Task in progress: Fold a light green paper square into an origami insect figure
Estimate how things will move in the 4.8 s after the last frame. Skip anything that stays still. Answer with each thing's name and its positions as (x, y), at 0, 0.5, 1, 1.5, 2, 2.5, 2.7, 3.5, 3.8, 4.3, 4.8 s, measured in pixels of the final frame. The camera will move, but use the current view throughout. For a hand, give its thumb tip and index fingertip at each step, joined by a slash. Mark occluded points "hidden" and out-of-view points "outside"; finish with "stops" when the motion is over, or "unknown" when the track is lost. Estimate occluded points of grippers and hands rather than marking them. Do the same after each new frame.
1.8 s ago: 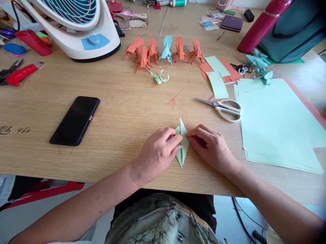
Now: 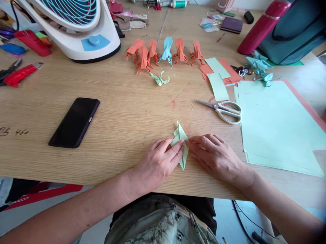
left hand: (177, 159)/(184, 148) (175, 158)/(184, 149) (175, 153)/(188, 146) (173, 144)/(178, 147) (172, 140)/(175, 132) (172, 145)/(179, 144) (168, 150)/(180, 143) (172, 172)/(177, 143) (171, 168)/(174, 140) (178, 169)/(184, 135) (179, 160)/(182, 131)
right hand: (194, 151)/(186, 146) (190, 149)/(181, 142) (189, 148)/(178, 139) (189, 148)/(180, 140) (191, 149)/(183, 144) (192, 149)/(182, 145) (193, 150)/(183, 145) (185, 159)/(178, 143) stops

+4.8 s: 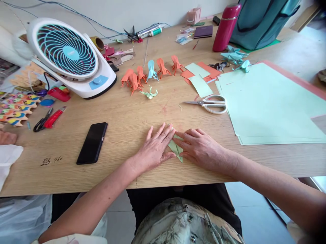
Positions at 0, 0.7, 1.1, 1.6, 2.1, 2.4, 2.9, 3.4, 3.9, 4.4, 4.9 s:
light green diamond-shaped folded paper: (175, 145) (176, 144) (175, 144) (176, 139) (184, 138) (183, 131) (171, 124) (175, 119) (180, 116) stops
left hand: (178, 155)/(176, 130) (177, 149)/(176, 129) (176, 143)/(175, 125) (173, 134)/(170, 135) (187, 136)/(177, 126) (189, 135)/(184, 125) (179, 123)/(177, 122) (178, 123)/(176, 133) (175, 126)/(177, 133) (174, 129)/(176, 136) (173, 122)/(176, 132)
right hand: (180, 152)/(174, 142) (181, 153)/(173, 142) (181, 152)/(172, 141) (184, 148)/(177, 139) (188, 135)/(187, 132) (185, 129)/(190, 130) (167, 119)/(173, 121) (173, 113)/(177, 116) (179, 107)/(182, 110) stops

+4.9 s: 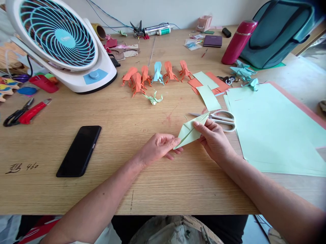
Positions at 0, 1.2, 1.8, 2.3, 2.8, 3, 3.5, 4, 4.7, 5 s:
light green diamond-shaped folded paper: (191, 131) (189, 134) (188, 132) (190, 130) (179, 144) (177, 146) (179, 146) (178, 146) (175, 148) (174, 146)
left hand: (183, 140)/(183, 150) (180, 143)/(175, 160) (180, 144)/(167, 159) (174, 137)/(163, 151) (185, 145)/(178, 144) (183, 147)/(174, 148) (179, 139)/(166, 151) (182, 142)/(173, 149) (182, 147)/(174, 149) (180, 147)/(174, 149)
right hand: (193, 123)/(195, 126) (193, 126)/(193, 130) (194, 122)/(193, 125) (200, 122)/(198, 126) (180, 140)/(178, 140) (179, 142)/(178, 144) (183, 139)/(182, 141) (181, 141)/(181, 143) (184, 133)/(187, 151) (196, 125)/(187, 140)

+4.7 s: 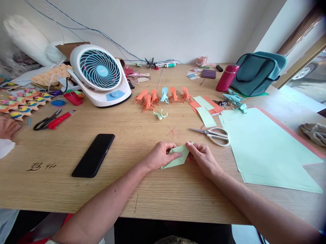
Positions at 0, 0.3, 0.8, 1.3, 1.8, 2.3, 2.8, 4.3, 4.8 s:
left hand: (183, 155)/(177, 158) (182, 155)/(176, 157) (180, 153)/(176, 152) (181, 153)/(180, 152) (177, 157)/(179, 153) (178, 167)/(177, 166) (176, 167)/(177, 168) (173, 169)/(175, 171) (174, 170)/(177, 168)
right hand: (185, 142)/(188, 159) (195, 136)/(188, 149) (187, 146)/(187, 147) (182, 159)/(180, 159) (179, 164)/(179, 168) (186, 166)/(183, 168) (183, 166)/(182, 166) (186, 162)/(178, 165) (186, 161)/(178, 165)

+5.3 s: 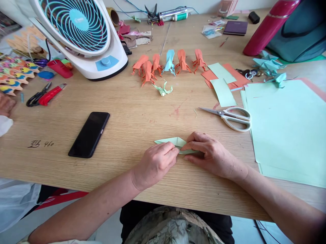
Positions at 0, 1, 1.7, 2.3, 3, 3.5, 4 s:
left hand: (177, 153)/(178, 155) (177, 151)/(178, 154) (175, 150)/(177, 154) (174, 150)/(176, 153) (174, 152)/(178, 153) (174, 149)/(177, 153) (172, 148)/(173, 153)
right hand: (187, 154)/(182, 152) (189, 150)/(188, 154) (197, 150)/(198, 153) stops

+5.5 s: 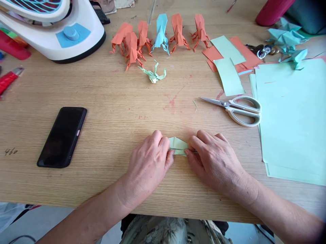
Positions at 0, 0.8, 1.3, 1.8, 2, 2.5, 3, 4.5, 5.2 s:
light green diamond-shaped folded paper: (175, 146) (174, 146) (174, 146) (173, 145) (173, 145) (180, 146) (181, 147) (181, 147) (178, 152)
left hand: (167, 150)/(165, 152) (171, 171)/(180, 156) (172, 171)/(180, 156) (183, 177)/(185, 154) (186, 181)/(185, 155) (178, 179)/(188, 160) (175, 181)/(190, 161) (178, 188)/(192, 161) (191, 206)/(192, 163)
right hand: (190, 149)/(194, 154) (189, 148)/(193, 153) (193, 151)/(196, 155) (203, 150)/(205, 160) (207, 150)/(207, 160) (203, 151)/(207, 157) (204, 157)/(218, 170) (203, 166)/(207, 172) (214, 181)/(207, 169)

